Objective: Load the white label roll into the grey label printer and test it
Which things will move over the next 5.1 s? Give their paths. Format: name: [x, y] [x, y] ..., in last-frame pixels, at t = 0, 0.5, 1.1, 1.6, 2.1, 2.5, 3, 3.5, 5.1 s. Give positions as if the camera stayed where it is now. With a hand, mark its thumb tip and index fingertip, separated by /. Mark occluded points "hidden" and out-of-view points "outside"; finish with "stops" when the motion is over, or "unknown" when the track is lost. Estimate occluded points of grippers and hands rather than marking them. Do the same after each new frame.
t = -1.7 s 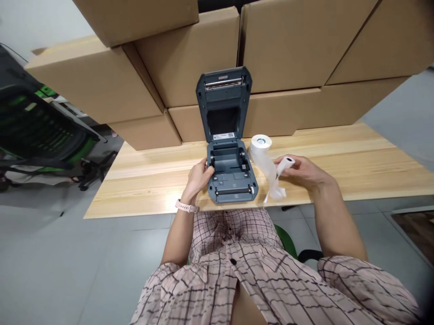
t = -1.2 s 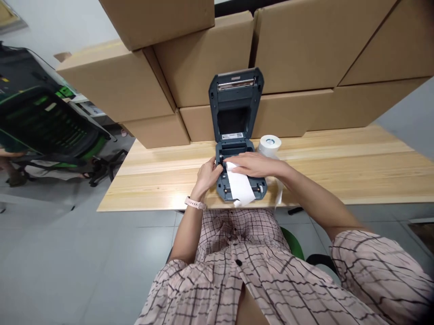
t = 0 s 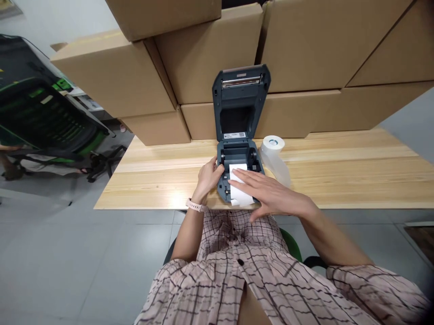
grey label printer with hinged lid: [237, 146] [237, 146] [237, 146] [237, 146] [238, 150] [240, 165] [240, 166] [239, 165] [237, 145]
left hand: [222, 166]/[225, 160] [226, 164]/[221, 152] [227, 163]/[223, 153] [235, 177]/[215, 156] [242, 200]/[209, 170] [228, 184]/[206, 163] [225, 192]/[213, 177] [255, 203]/[254, 215] [229, 164]/[221, 150]
right hand: [246, 222]/[228, 181] [253, 197]/[230, 194] [253, 202]/[229, 196] [255, 207]/[242, 189] [286, 79]/[252, 85] [257, 181]/[244, 171] [258, 181]/[245, 167] [259, 180]/[244, 170] [260, 62]/[257, 59]

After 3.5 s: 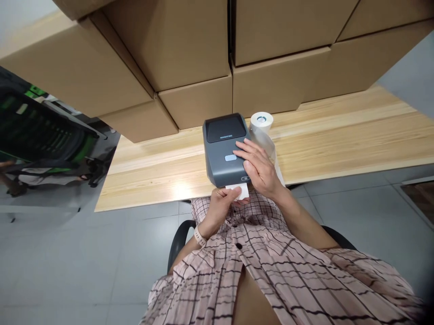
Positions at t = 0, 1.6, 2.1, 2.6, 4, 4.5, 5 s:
grey label printer with hinged lid: [229, 150] [224, 129] stops
small narrow white paper roll: [228, 153] [228, 153] [229, 152] [312, 152] [269, 142] stops
large white label roll: [261, 126] [261, 126] [261, 126] [261, 126] [234, 127] [226, 146] [227, 144]
left hand: [245, 185]/[246, 197] [218, 150]/[209, 136] [212, 152]/[204, 133] [210, 153]/[208, 135] [211, 153]/[204, 132] [211, 153]/[206, 133] [210, 153]/[209, 137]
right hand: [246, 162]/[231, 154] [227, 25]/[226, 23] [222, 153]/[212, 149] [313, 152]/[309, 126] [243, 143]/[228, 125] [223, 158]/[220, 145] [231, 184]/[217, 171]

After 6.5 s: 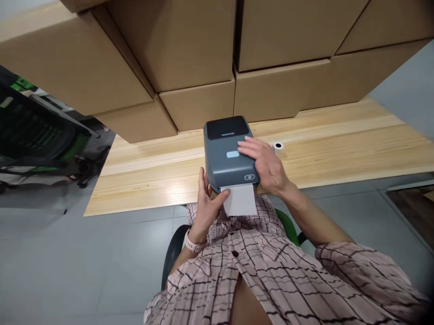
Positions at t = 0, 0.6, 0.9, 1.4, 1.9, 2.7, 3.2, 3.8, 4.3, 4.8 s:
grey label printer with hinged lid: [231, 152] [231, 154] [231, 155] [231, 155] [231, 155] [230, 140] [225, 134] stops
large white label roll: [227, 148] [227, 148] [227, 148] [227, 148] [227, 148] [227, 148] [227, 148] [227, 149] [267, 121] [255, 120]
left hand: [228, 189]/[200, 165] [224, 169]/[203, 152] [219, 188]/[205, 176] [238, 201]/[237, 210] [214, 184]/[204, 165] [194, 148]/[197, 135] [218, 154]/[206, 136] [211, 157]/[211, 148] stops
right hand: [259, 161]/[238, 149] [255, 174]/[241, 158] [255, 172]/[240, 160] [251, 171]/[236, 161] [237, 174]/[232, 165] [264, 144]/[255, 98] [238, 30]/[238, 25] [221, 159]/[216, 143] [269, 130]/[244, 94] [250, 126]/[248, 103]

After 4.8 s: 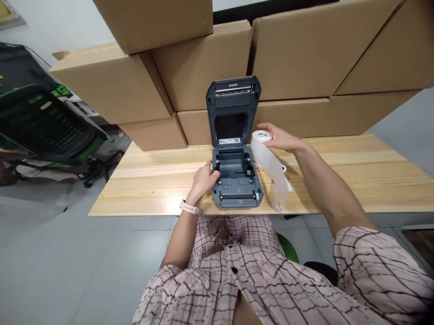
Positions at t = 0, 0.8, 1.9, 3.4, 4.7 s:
grey label printer with hinged lid: [232, 151] [232, 151] [232, 151] [232, 151] [235, 174]
small narrow white paper roll: [283, 170] [290, 170] [231, 174] stops
left hand: [215, 173]/[216, 161] [216, 173]/[216, 161] [219, 171]/[218, 155] [237, 199]/[213, 169] [221, 197]/[211, 184]
right hand: [256, 148]/[255, 127] [284, 174]/[277, 169] [232, 189]/[223, 177] [270, 87]/[266, 80] [256, 189]/[244, 185]

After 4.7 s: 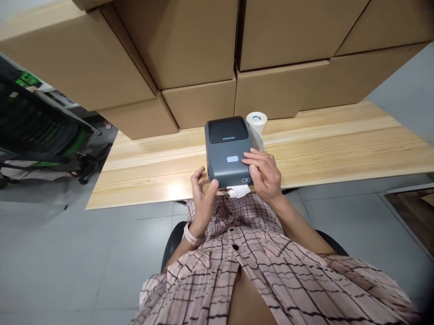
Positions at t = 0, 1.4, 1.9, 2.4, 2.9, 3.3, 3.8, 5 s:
grey label printer with hinged lid: [230, 153] [230, 131] [226, 130] [226, 130] [230, 136] [228, 128] stops
small narrow white paper roll: [229, 153] [229, 153] [229, 153] [232, 151] [289, 140] [280, 138] [280, 142] [279, 143]
large white label roll: [256, 125] [256, 125] [256, 125] [256, 125] [256, 125] [256, 125] [256, 125] [228, 142]
left hand: [217, 177]/[206, 166] [211, 151]/[206, 145] [218, 151]/[209, 139] [209, 153]/[208, 131] [219, 136]/[191, 107] [200, 107]/[188, 90] [202, 92]/[201, 86] [212, 153]/[202, 135]
right hand: [252, 164]/[240, 162] [254, 114]/[254, 57] [231, 115]/[224, 116] [232, 155]/[217, 143] [283, 143]/[285, 132] [276, 144]/[281, 127] [279, 143]/[276, 131] [221, 158]/[215, 139]

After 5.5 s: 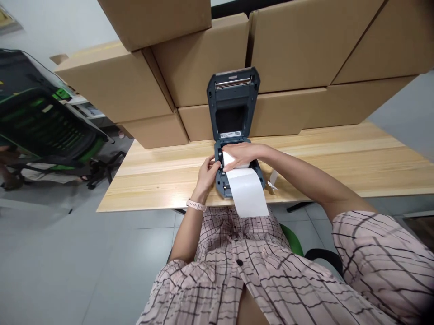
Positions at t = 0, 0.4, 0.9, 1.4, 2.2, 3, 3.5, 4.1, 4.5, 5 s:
grey label printer with hinged lid: [233, 144] [233, 144] [233, 144] [233, 144] [239, 155] [238, 164] stops
left hand: [219, 161]/[217, 156] [220, 162]/[219, 157] [220, 162]/[219, 157] [225, 163]/[221, 158] [236, 191]/[216, 169] [229, 174]/[221, 161] [234, 205]/[230, 219] [210, 193]/[218, 203] [217, 181]/[214, 166] [213, 185]/[213, 166]
right hand: [222, 172]/[224, 158] [232, 181]/[224, 168] [228, 204]/[225, 178] [228, 206]/[228, 182] [273, 134]/[251, 123] [254, 177]/[261, 153] [256, 175]/[260, 154] [239, 183]/[235, 173] [269, 177]/[261, 157] [267, 181]/[262, 158]

